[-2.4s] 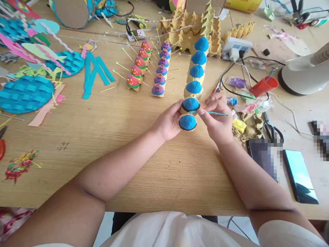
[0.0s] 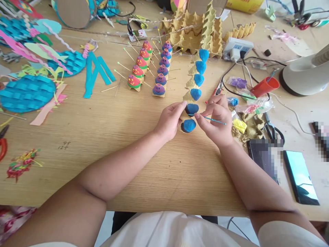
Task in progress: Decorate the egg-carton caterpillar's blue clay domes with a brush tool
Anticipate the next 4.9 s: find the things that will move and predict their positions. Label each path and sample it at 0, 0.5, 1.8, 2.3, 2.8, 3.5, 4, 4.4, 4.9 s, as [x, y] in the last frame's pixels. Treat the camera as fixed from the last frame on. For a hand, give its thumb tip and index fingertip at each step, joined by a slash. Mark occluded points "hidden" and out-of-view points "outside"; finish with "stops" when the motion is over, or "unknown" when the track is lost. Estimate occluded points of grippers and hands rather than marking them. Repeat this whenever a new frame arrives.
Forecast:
egg-carton strip with blue clay domes: [196, 89] [196, 90] [196, 91] [195, 87] [197, 85] [200, 87] [199, 85] [197, 83] [198, 83]
thin blue brush tool: [210, 119] [211, 120] [211, 120] [213, 118] [215, 113] [213, 112] [210, 115] [206, 118] [211, 113]
left hand: [189, 96]/[188, 108] [189, 96]/[188, 108] [190, 95]/[187, 109] [188, 93]/[188, 106] [186, 95]/[191, 104] [187, 96]/[188, 106] [186, 96]/[189, 104] [185, 95]/[190, 104] [187, 93]/[193, 103]
right hand: [193, 115]/[201, 117] [193, 115]/[201, 118] [192, 117]/[201, 118] [197, 113]/[205, 116] [202, 110]/[207, 114] [201, 109]/[206, 114] [211, 106]/[209, 108] [199, 109]/[197, 116] [200, 107]/[198, 114]

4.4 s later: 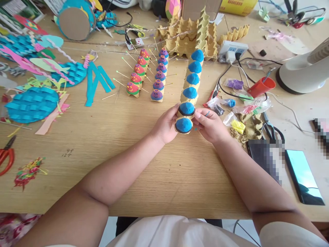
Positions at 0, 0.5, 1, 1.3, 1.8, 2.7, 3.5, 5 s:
egg-carton strip with blue clay domes: [192, 88] [193, 88] [191, 90] [191, 89] [192, 87] [197, 84] [197, 85] [201, 83]
thin blue brush tool: [203, 121] [207, 116] [209, 114] [209, 114] [210, 114] [206, 123] [200, 127] [199, 126]
left hand: [182, 99]/[186, 108] [183, 98]/[190, 107] [192, 108]/[191, 109] [192, 110]/[191, 110] [193, 110]/[189, 111] [187, 104]/[191, 111] [185, 104]/[189, 111] [183, 104]/[183, 106]
right hand: [195, 113]/[194, 119] [195, 111]/[195, 117] [199, 110]/[197, 117] [197, 113]/[197, 116] [202, 112]/[199, 117] [205, 111]/[200, 118] [204, 108]/[198, 117] [201, 106]/[197, 113]

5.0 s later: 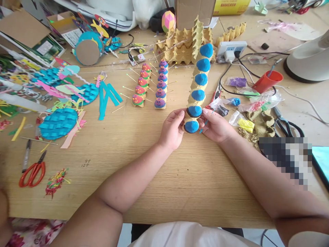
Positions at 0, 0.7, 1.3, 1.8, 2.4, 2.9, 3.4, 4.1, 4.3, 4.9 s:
egg-carton strip with blue clay domes: [199, 88] [197, 89] [194, 89] [192, 91] stops
thin blue brush tool: [203, 129] [202, 129] [204, 128] [209, 117] [211, 115] [212, 114] [217, 113] [217, 114] [216, 114] [213, 116]
left hand: [185, 109]/[185, 111] [184, 107]/[187, 113] [183, 107]/[186, 114] [183, 109]/[188, 114] [184, 110]/[190, 112] [187, 109]/[189, 112] [195, 114]/[193, 115] [194, 116]/[193, 117] [195, 116]/[193, 117] [190, 109]/[193, 115]
right hand: [203, 109]/[200, 116] [201, 109]/[199, 118] [202, 111]/[199, 118] [201, 112]/[201, 120] [200, 114]/[200, 120] [201, 114]/[199, 118] [203, 117]/[202, 116] [204, 118]/[203, 116] [205, 118]/[202, 117] [199, 120]/[199, 120]

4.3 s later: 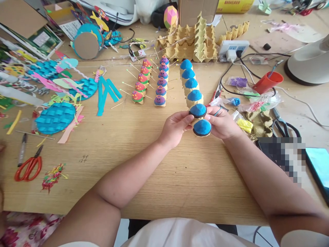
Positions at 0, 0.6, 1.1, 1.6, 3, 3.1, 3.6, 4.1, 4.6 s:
egg-carton strip with blue clay domes: [193, 92] [194, 91] [191, 92] [190, 96] [189, 101] stops
thin blue brush tool: [216, 113] [213, 115] [211, 116] [210, 116] hidden hidden hidden hidden hidden
small plastic bag of black clay: [222, 107] [222, 107] [222, 107] [222, 107] [217, 105] [217, 105] [212, 106] [211, 121] [207, 128]
left hand: [195, 114]/[192, 115] [190, 107]/[193, 113] [184, 106]/[192, 111] [184, 107]/[190, 110] [176, 108]/[177, 104] [175, 108]/[177, 103] [178, 108]/[179, 105] [184, 113]/[184, 107] [189, 122]/[189, 111]
right hand: [205, 116]/[202, 115] [199, 119]/[199, 119] [197, 120]/[196, 119] [199, 115]/[196, 116] [214, 108]/[214, 105] [215, 108]/[218, 104] [210, 109]/[209, 101] [198, 122]/[209, 109] [195, 131]/[199, 117]

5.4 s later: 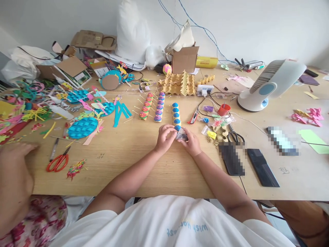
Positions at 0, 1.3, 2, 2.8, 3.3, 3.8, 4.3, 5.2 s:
small plastic bag of black clay: [182, 136] [177, 141] [175, 143] [176, 140] [179, 140] [179, 141] [178, 142] [178, 138]
left hand: [175, 132]/[176, 133] [175, 142]/[176, 142] [170, 142]/[169, 145] [170, 139]/[170, 141] [174, 142]/[173, 141] [176, 144]/[176, 140] [175, 143]/[174, 143] [175, 141]/[169, 130]
right hand: [176, 140]/[179, 127] [177, 143]/[180, 147] [179, 144]/[180, 150] [180, 138]/[180, 139] [181, 136]/[182, 140] [178, 138]/[180, 141] [175, 140]/[179, 141] [176, 139]/[177, 136]

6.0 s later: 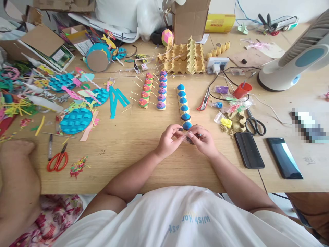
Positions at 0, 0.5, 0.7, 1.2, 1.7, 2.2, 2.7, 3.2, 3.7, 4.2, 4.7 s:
small plastic bag of black clay: [189, 137] [192, 135] [193, 135] [211, 131] [231, 127] stops
small piece of black clay: [180, 130] [179, 127] [180, 125] [179, 126] [187, 135] [188, 132] [188, 127] [188, 130] [183, 128] stops
left hand: [186, 136]/[182, 128] [185, 134]/[180, 126] [185, 134]/[180, 124] [169, 124]/[179, 125] [171, 121]/[187, 136] [170, 120]/[188, 134] [168, 121]/[186, 130] [166, 117]/[185, 130] [180, 128]/[181, 130] [185, 132]/[184, 133] [179, 127]/[181, 132]
right hand: [187, 133]/[188, 139] [193, 128]/[192, 134] [194, 127]/[194, 131] [214, 116]/[214, 111] [183, 138]/[182, 132] [186, 133]/[185, 132] [183, 127]/[182, 127] [185, 130]/[182, 128] [185, 130]/[182, 130] [184, 134]/[183, 134] [183, 130]/[180, 129]

